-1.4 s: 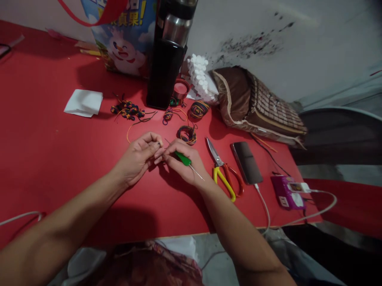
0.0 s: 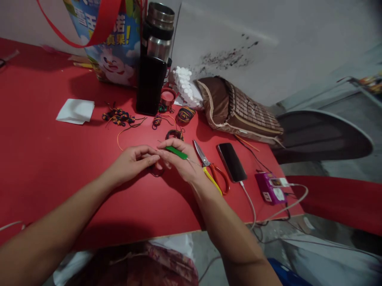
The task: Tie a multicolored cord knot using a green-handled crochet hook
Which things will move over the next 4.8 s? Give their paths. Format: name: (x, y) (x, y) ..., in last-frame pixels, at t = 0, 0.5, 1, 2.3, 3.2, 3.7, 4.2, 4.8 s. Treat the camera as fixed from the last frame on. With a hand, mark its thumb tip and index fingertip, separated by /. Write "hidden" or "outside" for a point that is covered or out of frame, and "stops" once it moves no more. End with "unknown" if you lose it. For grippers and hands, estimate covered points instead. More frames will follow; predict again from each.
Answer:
green-handled crochet hook: (177, 153) (176, 152) (181, 151) (170, 149) (175, 150) (171, 149) (173, 149) (171, 156)
multicolored cord knot: (156, 168) (152, 166) (154, 167) (142, 163) (149, 148) (151, 151) (150, 152) (145, 144)
left hand: (164, 157)/(163, 161) (163, 152)/(156, 158) (163, 159)/(162, 159) (152, 145)/(144, 142) (141, 138)/(140, 138) (158, 152)/(151, 149) (151, 146)/(151, 142) (146, 143)/(144, 136)

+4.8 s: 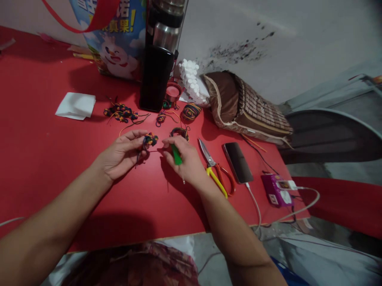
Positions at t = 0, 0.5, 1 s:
green-handled crochet hook: (177, 156) (160, 166) (160, 166)
multicolored cord knot: (149, 142) (157, 150) (156, 152)
left hand: (150, 141)/(147, 134) (159, 148)/(155, 140) (162, 157)/(158, 141)

